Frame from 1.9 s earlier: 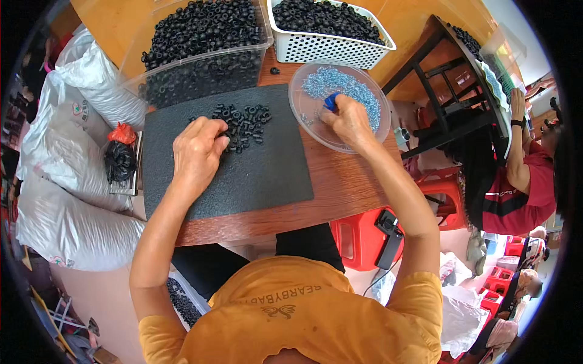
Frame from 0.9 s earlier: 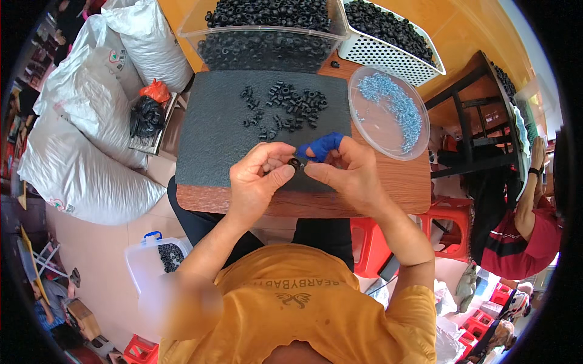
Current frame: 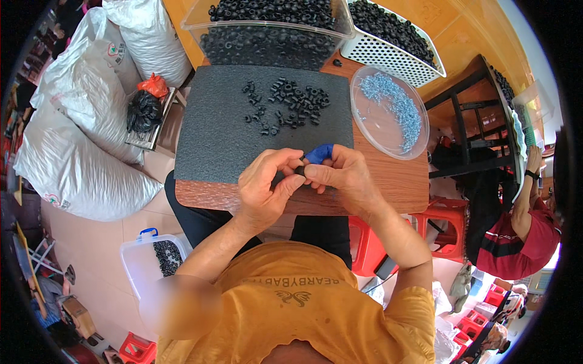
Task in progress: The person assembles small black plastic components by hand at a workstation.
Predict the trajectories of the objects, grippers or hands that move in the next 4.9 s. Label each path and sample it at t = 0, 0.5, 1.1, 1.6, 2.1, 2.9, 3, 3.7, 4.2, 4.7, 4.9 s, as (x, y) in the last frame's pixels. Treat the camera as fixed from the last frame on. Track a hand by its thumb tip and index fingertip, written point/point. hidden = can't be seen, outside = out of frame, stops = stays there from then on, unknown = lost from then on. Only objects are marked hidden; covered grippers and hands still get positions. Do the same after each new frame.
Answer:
small black plastic ring component: (301, 170) (299, 169) (317, 165) (330, 162) (339, 149) (346, 181) (344, 186) (307, 202) (300, 207) (291, 192) (288, 186)
left hand: (304, 177)/(298, 153) (300, 175)/(297, 157) (300, 206)/(298, 191) (227, 193)/(226, 187) (214, 153)/(209, 157) (252, 167)/(250, 158) (248, 176)/(248, 167) (279, 220)/(277, 206) (298, 214)/(299, 200) (297, 212)/(298, 198) (305, 206)/(306, 194)
right hand: (307, 169)/(308, 167) (308, 164)/(306, 167) (311, 185)/(305, 184) (335, 153)/(331, 152) (343, 143)/(336, 139) (357, 172)/(349, 170) (357, 178)/(348, 176) (316, 196)/(310, 195) (304, 211)/(306, 194) (300, 209)/(306, 175) (302, 203)/(309, 171)

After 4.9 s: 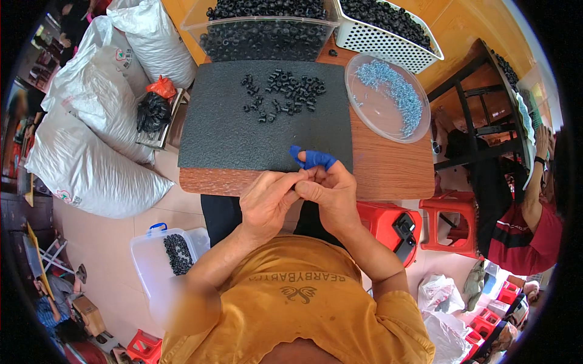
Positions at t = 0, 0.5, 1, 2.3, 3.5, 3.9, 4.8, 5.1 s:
small black plastic ring component: (283, 169) (274, 154) (294, 158) (277, 153) (274, 149) (277, 143) (283, 154) (290, 160)
left hand: (301, 189)/(300, 176) (275, 156)/(275, 148) (296, 162)/(296, 153) (279, 156)/(279, 149) (276, 153)/(276, 146) (279, 147)/(279, 138) (283, 157)/(283, 144) (291, 168)/(288, 152)
right hand: (298, 186)/(304, 155) (297, 186)/(294, 169) (295, 195)/(291, 181) (310, 125)/(313, 117) (304, 128)/(312, 120) (287, 157)/(292, 149) (292, 165)/(296, 153) (301, 157)/(307, 145)

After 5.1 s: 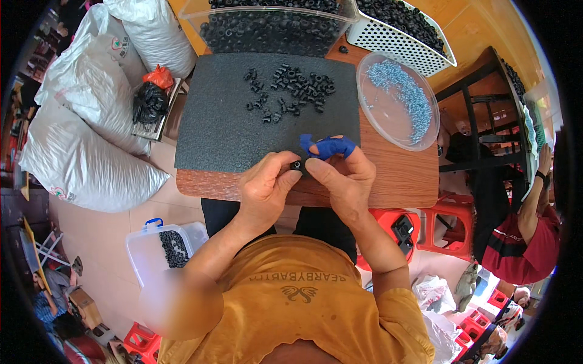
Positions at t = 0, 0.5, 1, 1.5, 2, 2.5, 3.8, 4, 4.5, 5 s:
small black plastic ring component: (297, 166) (302, 171) (301, 171) (303, 170) (302, 171) (303, 171) (310, 165) (308, 165) (302, 165) (308, 163)
left hand: (298, 173)/(296, 157) (305, 180)/(302, 163) (303, 179)/(301, 166) (305, 177)/(303, 162) (306, 178)/(305, 166) (304, 175)/(305, 165) (299, 164)/(306, 168) (298, 163)/(307, 170) (298, 161)/(308, 172) (300, 163)/(309, 163)
right hand: (310, 164)/(317, 151) (311, 174)/(317, 164) (313, 175)/(319, 164) (319, 170)/(325, 163) (314, 175)/(321, 167) (314, 174)/(317, 164) (310, 170)/(324, 168) (308, 169)/(322, 169) (303, 176)/(318, 173) (307, 171)/(317, 161)

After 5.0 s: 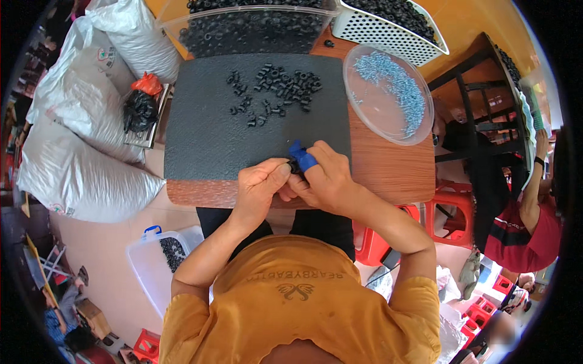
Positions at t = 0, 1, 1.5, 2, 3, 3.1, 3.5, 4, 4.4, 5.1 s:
small black plastic ring component: (294, 167) (292, 174) (286, 165) (293, 179) (291, 166) (291, 166) (292, 165) (290, 168) (293, 171) (294, 172)
right hand: (294, 174)/(302, 164) (297, 171)/(310, 173) (292, 168)/(309, 171) (298, 176)/(315, 177) (299, 164)/(302, 162) (299, 164)/(302, 160) (301, 168)/(302, 162) (300, 169)/(305, 168) (301, 174)/(307, 173) (288, 182)/(303, 174)

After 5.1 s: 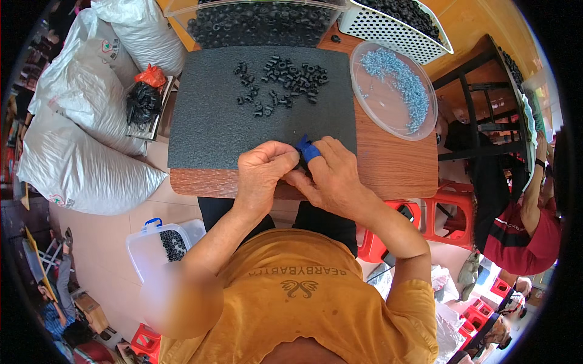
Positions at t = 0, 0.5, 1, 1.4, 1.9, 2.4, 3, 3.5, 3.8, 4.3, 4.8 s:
left hand: (294, 153)/(297, 155) (293, 155)/(296, 159) (292, 157)/(300, 171) (292, 157)/(298, 175) (291, 165)/(300, 162) (294, 167)/(300, 161) (304, 178)/(289, 136) (299, 186)/(295, 167) (297, 192)/(291, 184) (300, 204)/(296, 195) (303, 219)/(308, 206)
right hand: (295, 172)/(310, 164) (297, 169)/(315, 169) (300, 169)/(318, 171) (297, 174)/(315, 174) (402, 36)/(417, 49) (372, 87)/(365, 81) (318, 188)/(294, 157) (330, 204)/(299, 178) (333, 209)/(300, 192) (339, 218)/(299, 207) (304, 263)/(283, 248)

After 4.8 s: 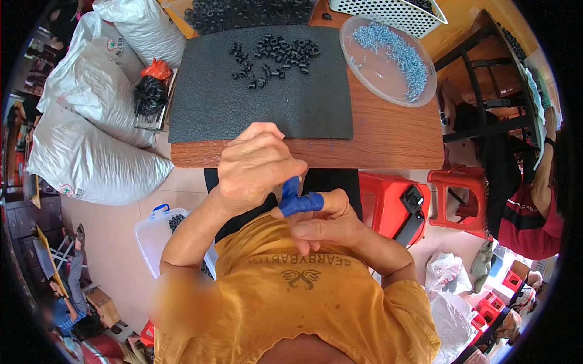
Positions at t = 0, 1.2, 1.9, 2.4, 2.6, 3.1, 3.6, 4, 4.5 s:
left hand: (295, 180)/(299, 165) (306, 188)/(320, 158) (277, 147)/(281, 140) (307, 295)/(322, 287) (329, 288)/(337, 282) (290, 263)/(292, 262) (231, 102)/(229, 104) (239, 86)/(237, 81) (241, 72)/(239, 65)
right hand: (297, 229)/(275, 213) (308, 181)/(300, 174) (306, 209)/(299, 199) (376, 125)/(370, 125) (384, 103)/(379, 104) (376, 61)/(381, 66) (372, 62)/(377, 62) (387, 66)/(388, 68) (342, 95)/(342, 89)

